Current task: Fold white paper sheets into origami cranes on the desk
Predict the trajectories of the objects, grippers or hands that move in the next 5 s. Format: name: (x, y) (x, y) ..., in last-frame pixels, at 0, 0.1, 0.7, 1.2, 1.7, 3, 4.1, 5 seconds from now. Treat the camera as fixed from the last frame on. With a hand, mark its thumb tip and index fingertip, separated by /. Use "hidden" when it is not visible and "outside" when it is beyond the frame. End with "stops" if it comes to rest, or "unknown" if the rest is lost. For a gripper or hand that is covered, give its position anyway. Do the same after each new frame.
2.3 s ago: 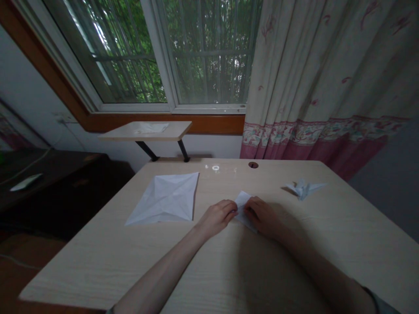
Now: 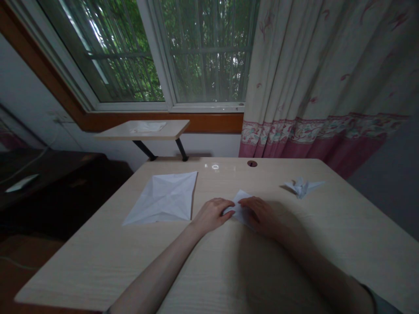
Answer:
left hand: (234, 213)/(236, 207) (234, 212)/(236, 206) (233, 218)/(236, 210) (230, 208)/(234, 207) (229, 201)/(232, 198) (228, 203)/(230, 200) (227, 205)/(229, 199) (222, 206)/(230, 201)
right hand: (251, 213)/(240, 207) (249, 214)/(239, 207) (246, 210)/(240, 210) (247, 208)/(241, 205) (261, 201)/(257, 189) (245, 209)/(235, 202) (247, 208)/(244, 214) (242, 216)/(234, 202)

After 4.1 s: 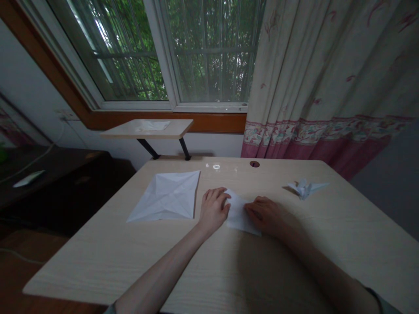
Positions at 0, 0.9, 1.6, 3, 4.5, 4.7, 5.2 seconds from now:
partly folded white origami paper: (238, 212) (237, 208) (238, 208) (241, 207) (244, 206) stops
left hand: (229, 204)/(231, 198) (224, 205)/(232, 201) (224, 206)/(232, 201) (243, 225)/(238, 191) stops
right hand: (249, 208)/(246, 214) (244, 216)/(236, 202) (244, 237)/(237, 201) (251, 208)/(243, 197) (255, 196)/(254, 194) (257, 196)/(255, 193) (261, 195)/(258, 192)

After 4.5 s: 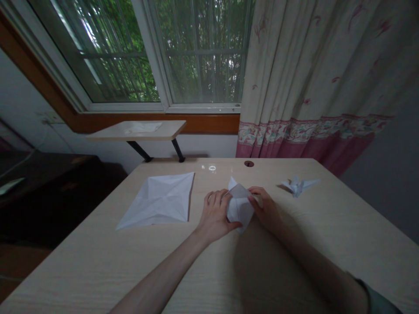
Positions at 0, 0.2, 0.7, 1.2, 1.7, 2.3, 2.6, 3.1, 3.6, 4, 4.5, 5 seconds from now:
left hand: (239, 226)/(233, 197) (239, 225)/(233, 195) (238, 226)/(234, 195) (238, 224)/(233, 195) (237, 218)/(233, 194) (232, 206)/(226, 189) (222, 196)/(224, 196) (225, 199)/(227, 199) (230, 204)/(231, 201) (232, 206)/(233, 201) stops
right hand: (250, 196)/(249, 194) (251, 196)/(250, 193) (255, 194)/(252, 192) (248, 199)/(244, 195) (248, 202)/(239, 198) (247, 202)/(239, 201) (247, 203)/(239, 201) (248, 203)/(239, 200) (248, 204)/(239, 201) (248, 204)/(239, 201) (248, 205)/(238, 202) (248, 206)/(242, 188)

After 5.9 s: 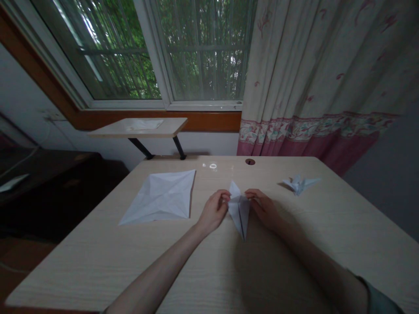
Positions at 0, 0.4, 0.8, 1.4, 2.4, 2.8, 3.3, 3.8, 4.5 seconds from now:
left hand: (226, 202)/(231, 197) (231, 200)/(232, 199) (232, 207)/(234, 201) (232, 207)/(235, 204) (232, 205)/(235, 204) (232, 205)/(235, 204) (236, 216)/(235, 205) (241, 239)/(236, 206) (224, 214)/(236, 201)
right hand: (252, 199)/(246, 196) (248, 200)/(242, 200) (245, 206)/(240, 205) (245, 203)/(240, 202) (239, 230)/(247, 230) (237, 236)/(247, 233) (247, 201)/(247, 208) (246, 203)/(248, 209) (251, 210)/(239, 204)

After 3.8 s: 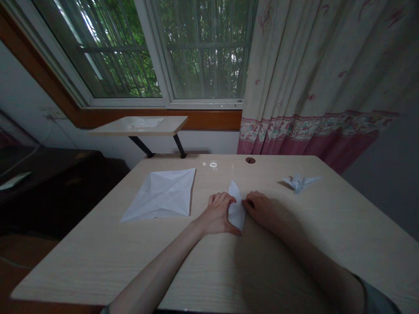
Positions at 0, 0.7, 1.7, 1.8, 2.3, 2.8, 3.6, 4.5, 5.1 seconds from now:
partly folded white origami paper: (237, 207) (234, 207) (234, 207) (234, 207) (237, 207) (237, 207) (235, 208) (234, 199) (235, 198)
left hand: (241, 237)/(236, 204) (223, 212)/(235, 200) (224, 209)/(236, 200) (225, 207)/(236, 200) (228, 198)/(231, 192) (227, 201)/(232, 200) (238, 218)/(233, 199) (223, 201)/(232, 199) (228, 211)/(234, 204)
right hand: (246, 201)/(248, 207) (251, 209)/(239, 202) (249, 206)/(240, 203) (248, 205)/(240, 203) (246, 199)/(241, 192) (247, 201)/(240, 195) (246, 203)/(235, 195) (244, 203)/(237, 197) (246, 208)/(236, 197)

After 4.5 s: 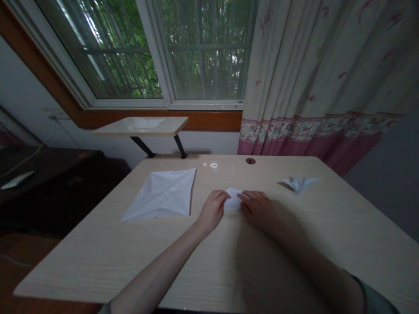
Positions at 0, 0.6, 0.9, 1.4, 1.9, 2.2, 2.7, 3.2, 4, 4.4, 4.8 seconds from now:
left hand: (223, 202)/(232, 200) (228, 212)/(234, 204) (228, 208)/(233, 205) (229, 208)/(232, 209) (232, 204)/(231, 208) (232, 204)/(231, 208) (231, 204)/(231, 205) (232, 204)/(232, 205) (228, 204)/(232, 204) (232, 208)/(236, 206) (234, 208)/(235, 206)
right hand: (244, 203)/(238, 197) (246, 208)/(236, 197) (245, 208)/(237, 203) (245, 207)/(240, 206) (245, 203)/(244, 206) (245, 202)/(244, 206) (244, 202)/(244, 205) (246, 201)/(245, 205) (251, 205)/(243, 205) (251, 206)/(235, 197) (250, 205)/(235, 199)

